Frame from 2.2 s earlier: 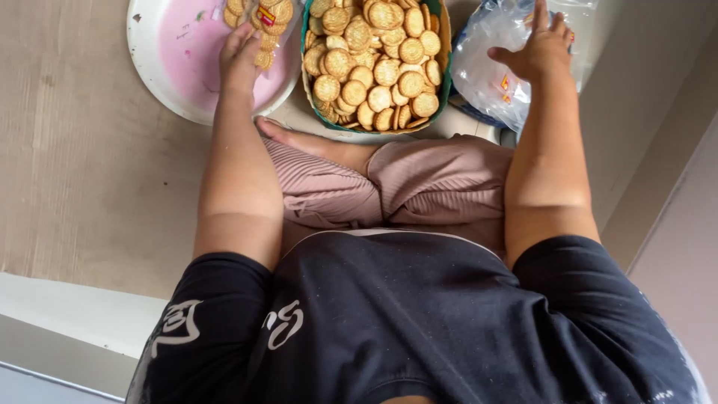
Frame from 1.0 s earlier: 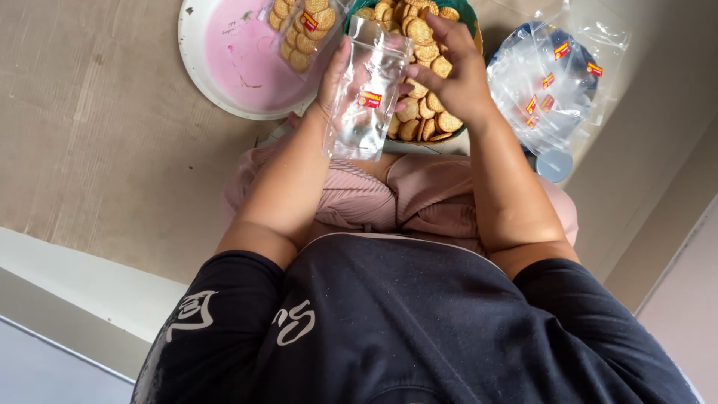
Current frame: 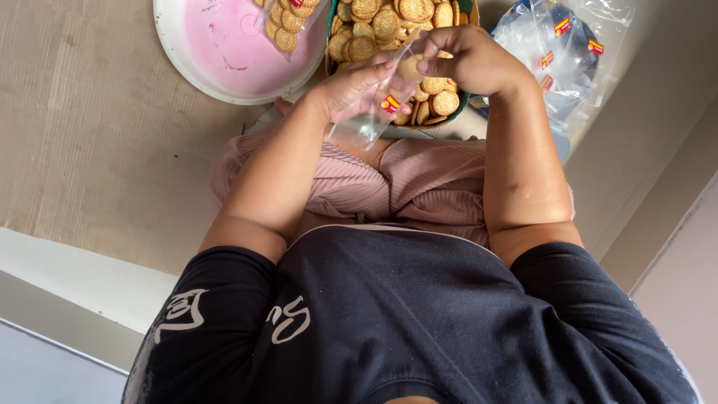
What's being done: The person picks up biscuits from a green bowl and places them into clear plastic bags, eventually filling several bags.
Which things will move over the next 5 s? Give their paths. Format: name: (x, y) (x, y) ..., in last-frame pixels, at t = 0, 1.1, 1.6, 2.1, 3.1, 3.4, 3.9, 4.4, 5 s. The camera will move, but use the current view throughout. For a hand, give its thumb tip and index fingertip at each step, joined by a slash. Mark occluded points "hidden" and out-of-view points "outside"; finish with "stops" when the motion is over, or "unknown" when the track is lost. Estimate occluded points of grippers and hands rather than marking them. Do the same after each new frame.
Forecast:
clear plastic bag with red label: (381, 97) (352, 67) (366, 79) (371, 77) (387, 17) (371, 10) (375, 13) (383, 22) (398, 38)
round biscuit: hidden (425, 41) (433, 12) (381, 66) (366, 30) (349, 12) (354, 17) (358, 29) (369, 43)
round biscuit: hidden hidden hidden hidden hidden hidden (436, 44) outside (425, 48)
left hand: (390, 64)/(412, 54) (342, 28)/(376, 28) (363, 47)/(397, 54) (360, 39)/(396, 62) (366, 47)/(357, 24) (352, 33)/(345, 5) (356, 41)/(349, 12) (361, 52)/(363, 38) (372, 65)/(370, 40)
right hand: (422, 69)/(430, 71) (426, 41)/(422, 32) (446, 15)/outside (415, 41)/(415, 44) (455, 7)/(453, 2) (433, 71)/(456, 57) (448, 48)/(445, 38) outside (420, 66)/(413, 21)

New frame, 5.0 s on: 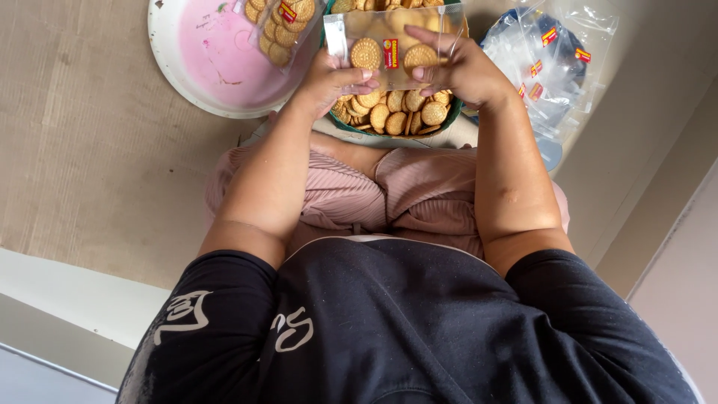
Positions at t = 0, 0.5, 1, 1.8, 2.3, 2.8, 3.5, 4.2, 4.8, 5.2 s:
clear plastic bag with red label: (393, 49) (390, 45) (387, 43) (386, 44) (380, 46) (383, 50) (390, 69) (380, 96) (396, 66) (386, 36)
round biscuit: (365, 54) (363, 40) (359, 35) (361, 31) (355, 31) (355, 37) (360, 63) (354, 114) (358, 74) (344, 29)
round biscuit: (420, 59) (393, 56) (389, 55) (382, 55) (364, 61) (362, 66) (366, 87) (371, 124) (367, 96) (348, 58)
left hand: (367, 75)/(366, 51) (365, 63)/(367, 52) (361, 61)/(363, 49) (360, 55)/(362, 56) (347, 44)/(358, 47) (350, 51)/(362, 50) (348, 53)/(370, 46) (370, 112)/(375, 108) (357, 84)/(364, 74) (346, 42)/(353, 40)
right hand: (415, 76)/(407, 33) (423, 76)/(404, 37) (401, 67)/(406, 46) (393, 67)/(396, 33) (398, 77)/(386, 51) (403, 84)/(390, 66) (419, 93)/(403, 81) (394, 94)/(402, 90) (430, 43)/(433, 50) (439, 23)/(442, 37)

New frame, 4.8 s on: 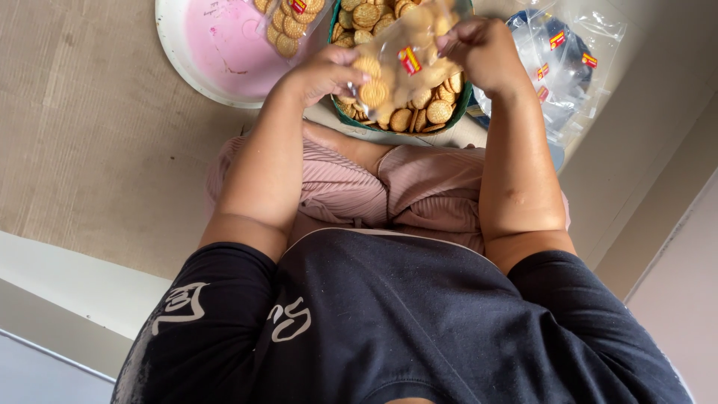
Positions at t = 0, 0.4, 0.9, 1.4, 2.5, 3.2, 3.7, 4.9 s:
clear plastic bag with red label: (404, 63) (396, 32) (366, 13) (378, 22) (384, 34) (390, 41) (394, 44) (403, 40)
round biscuit: (366, 70) (353, 24) (324, 6) (329, 9) (338, 19) (345, 28) (351, 31) (360, 37)
round biscuit: (374, 92) (356, 53) (333, 31) (335, 37) (338, 47) (346, 57) (353, 60) (367, 66)
round biscuit: hidden hidden hidden (388, 81) (440, 21) (404, 53) (386, 55) (390, 36)
left hand: (365, 80)/(371, 70) (355, 36)/(362, 35) (324, 17)/(333, 6) (330, 25)/(334, 18) (338, 32)/(346, 23) (353, 42)/(360, 31) (360, 45)/(361, 38) (378, 53)/(381, 47)
right hand: (440, 40)/(442, 48) (450, 20)/(451, 34) (412, 64)/(410, 62) (392, 84)/(398, 77) (456, 21)/(461, 17) (416, 71)/(411, 28) (401, 76)/(402, 40) (400, 54)/(408, 36)

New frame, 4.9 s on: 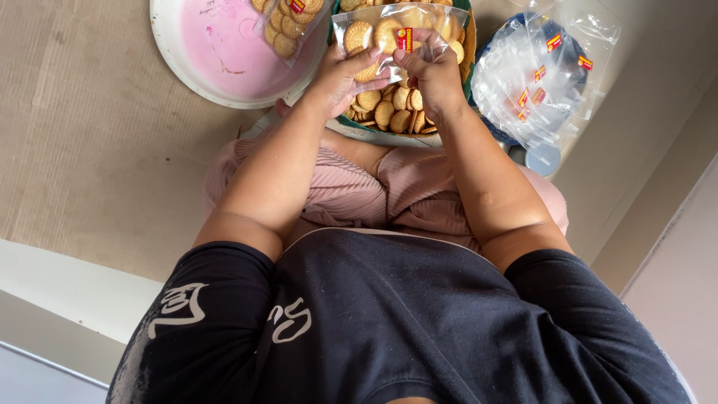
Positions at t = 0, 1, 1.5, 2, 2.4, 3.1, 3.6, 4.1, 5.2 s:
clear plastic bag with red label: (401, 40) (388, 35) (363, 19) (362, 19) (362, 20) (371, 24) (376, 32) (383, 38) (387, 41)
round biscuit: (358, 37) (344, 27) (312, 12) (312, 12) (310, 12) (322, 17) (325, 20) (335, 25) (341, 28)
round biscuit: (365, 66) (353, 59) (328, 43) (329, 43) (327, 44) (332, 49) (333, 53) (340, 57) (345, 60)
round biscuit: (388, 36) (370, 25) (339, 9) (339, 9) (336, 10) (348, 14) (351, 19) (361, 27) (366, 31)
round biscuit: hidden hidden hidden hidden hidden (458, 3) (425, 27) (400, 51) (402, 51)
left hand: (376, 53)/(379, 47) (359, 34)/(371, 35) (329, 14)/(339, 9) (327, 15)/(341, 11) (326, 16)/(339, 13) (337, 26)/(347, 25) (340, 29)/(351, 27) (351, 34)/(358, 38) (358, 41)/(365, 37)
right hand: (398, 55)/(406, 36) (431, 32)/(436, 36) (460, 8)/(453, 14) (369, 85)/(351, 54) (399, 66)/(387, 48) (467, 8)/outside (442, 16)/(438, 11) (409, 64)/(405, 32) (406, 73)/(405, 35)

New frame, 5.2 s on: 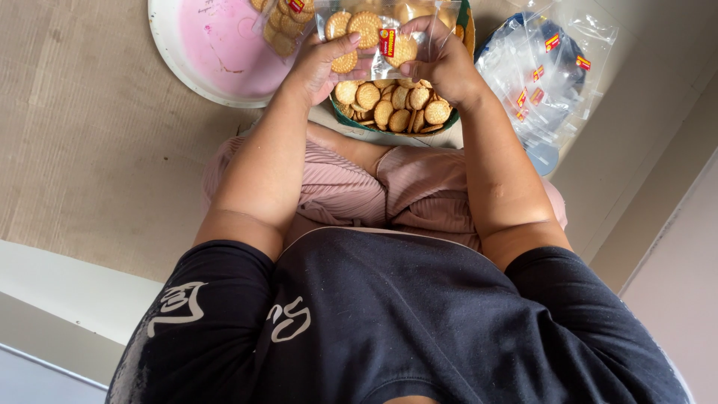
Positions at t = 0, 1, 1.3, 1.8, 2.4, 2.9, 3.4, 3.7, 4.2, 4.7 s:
clear plastic bag with red label: (386, 39) (390, 39) (392, 39) (395, 35) (392, 38) (390, 42) (392, 43) (389, 45) (383, 42) (365, 25)
round biscuit: (339, 26) (342, 26) (345, 27) (349, 29) (344, 26) (344, 29) (343, 31) (342, 31) (336, 28) (314, 14)
round biscuit: (343, 58) (347, 59) (350, 59) (356, 63) (350, 60) (347, 63) (347, 66) (344, 66) (338, 63) (327, 48)
round biscuit: (365, 29) (368, 28) (372, 28) (377, 27) (373, 25) (372, 29) (370, 30) (368, 32) (362, 29) (340, 9)
round biscuit: (401, 49) (395, 50) (390, 47) (387, 46) (376, 48) (371, 56) (371, 60) (369, 62) (362, 57) (349, 34)
left hand: (356, 39)/(363, 35) (362, 41)/(365, 33) (363, 41)/(367, 36) (365, 43)/(376, 41) (360, 34)/(371, 38) (357, 36)/(367, 36) (364, 48)/(366, 43) (363, 46)/(367, 43) (356, 46)/(357, 28) (336, 25)/(340, 15)
right hand: (405, 71)/(404, 34) (405, 65)/(411, 38) (408, 52)/(413, 37) (399, 51)/(408, 40) (408, 56)/(400, 37) (412, 70)/(398, 50) (417, 74)/(393, 29) (412, 80)/(393, 56) (423, 70)/(409, 60) (407, 70)/(406, 57)

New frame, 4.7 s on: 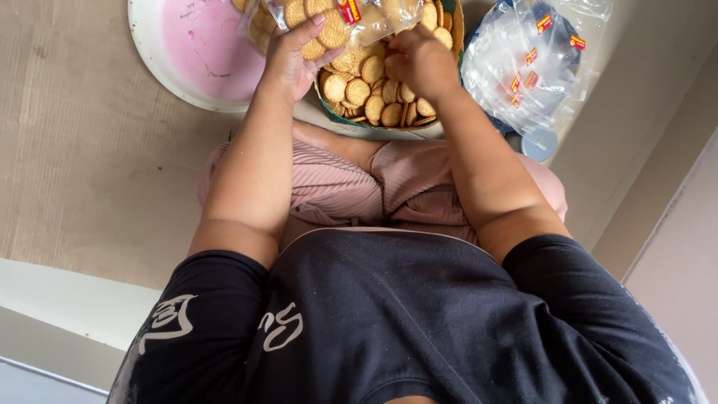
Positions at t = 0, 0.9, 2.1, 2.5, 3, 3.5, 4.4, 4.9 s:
clear plastic bag with red label: (348, 20) (355, 27) (360, 33) (366, 36) (374, 43) (377, 85) (373, 86) (355, 50)
round biscuit: (295, 12) (308, 20) (312, 23) (319, 25) (328, 33) (341, 106) (339, 108) (328, 83)
round biscuit: (311, 46) (316, 56) (318, 57) (323, 59) (331, 67) (356, 125) (354, 123) (350, 94)
round biscuit: (321, 6) (333, 17) (339, 21) (345, 24) (352, 31) (358, 93) (353, 97) (334, 67)
round biscuit: (332, 30) (338, 46) (342, 50) (347, 53) (355, 61) (373, 107) (370, 106) (357, 70)
round biscuit: hidden outside (404, 39) (395, 33) (376, 40) (379, 78) (370, 75) (342, 38)
left hand: (318, 23)/(321, 12) (327, 36)/(331, 26) (333, 38)/(333, 31) (338, 42)/(337, 25) (347, 50)/(354, 44) (359, 86)/(364, 87) (369, 90)/(374, 84) (346, 56)/(352, 46)
right hand: (394, 64)/(392, 51) (452, 1)/outside (410, 46)/(411, 32) (415, 51)/(407, 30) (400, 63)/(389, 23) (412, 81)/(390, 61) (397, 66)/(386, 52) (435, 32)/(436, 27)

